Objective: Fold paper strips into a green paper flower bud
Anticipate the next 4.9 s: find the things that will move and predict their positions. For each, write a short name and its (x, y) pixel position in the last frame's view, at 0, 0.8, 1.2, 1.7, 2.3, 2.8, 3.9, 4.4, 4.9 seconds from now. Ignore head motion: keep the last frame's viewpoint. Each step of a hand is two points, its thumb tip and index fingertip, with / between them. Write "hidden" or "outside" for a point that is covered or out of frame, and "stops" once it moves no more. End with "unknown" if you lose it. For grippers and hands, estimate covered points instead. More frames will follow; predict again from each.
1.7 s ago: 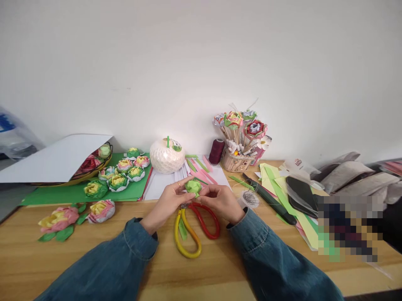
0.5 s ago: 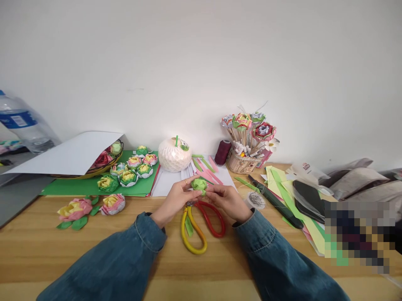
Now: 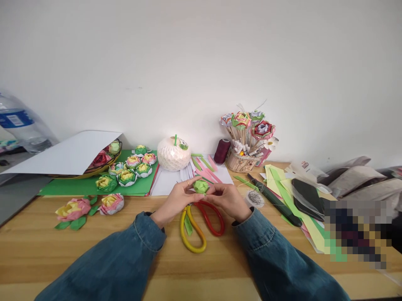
left hand: (206, 196)/(204, 176) (205, 194)/(203, 176) (201, 188)/(202, 176) (199, 186)/(200, 176) (203, 192)/(203, 175) (206, 194)/(204, 177) (201, 190)/(202, 175) (198, 183)/(204, 179) (204, 192)/(201, 170)
right hand: (202, 197)/(206, 199) (200, 197)/(206, 200) (206, 188)/(205, 187) (209, 192)/(204, 186) (207, 191)/(206, 189) (210, 189)/(208, 191) (214, 193)/(213, 185) (210, 193)/(209, 189) (207, 190)/(209, 186)

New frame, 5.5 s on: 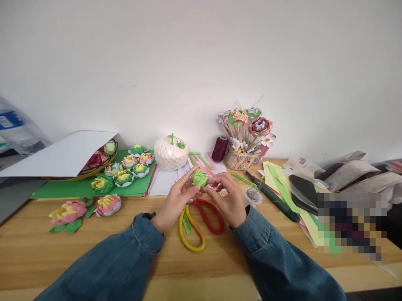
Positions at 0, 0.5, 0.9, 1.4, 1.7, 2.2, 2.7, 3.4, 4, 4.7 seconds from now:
left hand: (200, 186)/(197, 166) (200, 187)/(200, 168) (201, 188)/(199, 166) (203, 189)/(202, 170) (203, 189)/(201, 172) (202, 187)/(198, 171) (203, 189)/(200, 171) (203, 190)/(201, 170) (202, 191)/(201, 171) (202, 190)/(201, 173)
right hand: (205, 188)/(207, 185) (204, 189)/(207, 186) (203, 190)/(204, 187) (209, 188)/(206, 190) (210, 187)/(206, 189) (205, 185)/(204, 189) (206, 186)/(206, 192) (205, 190)/(206, 192) (204, 192)/(209, 193) (205, 188)/(206, 191)

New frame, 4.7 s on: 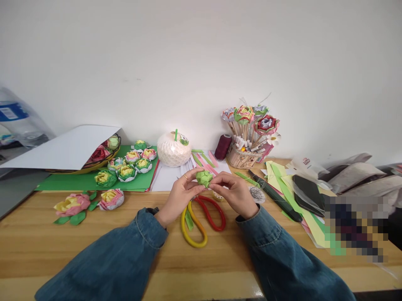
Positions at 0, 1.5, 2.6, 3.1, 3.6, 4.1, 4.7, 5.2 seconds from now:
left hand: (205, 187)/(204, 170) (205, 185)/(198, 174) (206, 190)/(204, 172) (201, 181)/(199, 174) stops
right hand: (209, 185)/(210, 188) (213, 184)/(209, 182) (208, 188)/(211, 178) (210, 188)/(207, 178) (210, 188)/(209, 184) (207, 188)/(208, 188) (212, 186)/(210, 189) (212, 184)/(208, 185)

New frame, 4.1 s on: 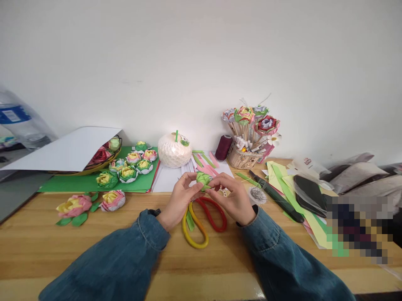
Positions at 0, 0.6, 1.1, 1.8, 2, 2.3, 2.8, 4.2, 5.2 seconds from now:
left hand: (204, 182)/(199, 177) (206, 187)/(202, 173) stops

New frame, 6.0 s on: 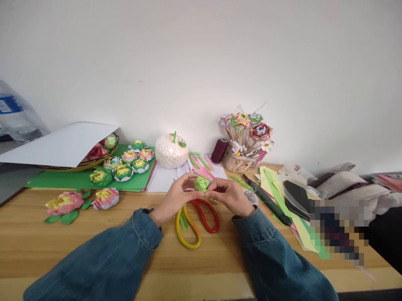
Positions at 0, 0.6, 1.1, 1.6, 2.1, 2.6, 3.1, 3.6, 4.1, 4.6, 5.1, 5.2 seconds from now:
right hand: (204, 194)/(208, 195) (205, 192)/(207, 195) (204, 196)/(209, 198) (207, 189)/(203, 189) (207, 187)/(205, 184) (207, 189)/(206, 190) (207, 193)/(203, 189) (209, 189)/(205, 188) (212, 194)/(206, 190) (213, 196)/(204, 191) (213, 187)/(209, 185) (213, 185)/(208, 184)

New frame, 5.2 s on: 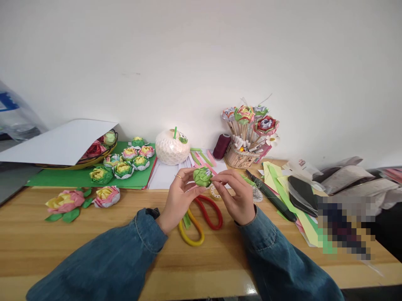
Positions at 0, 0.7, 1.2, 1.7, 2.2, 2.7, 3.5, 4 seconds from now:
left hand: (206, 187)/(197, 171) (202, 182)/(206, 167) (202, 184)/(208, 173) (194, 176)/(207, 178) (194, 176)/(207, 177) (200, 180)/(204, 171) (191, 174)/(200, 174) (193, 177)/(203, 176)
right hand: (217, 182)/(211, 181) (213, 186)/(212, 189) (218, 184)/(214, 177) (217, 187)/(212, 180) (217, 188)/(213, 185) (212, 182)/(209, 182) (214, 180)/(216, 186) (216, 180)/(218, 186)

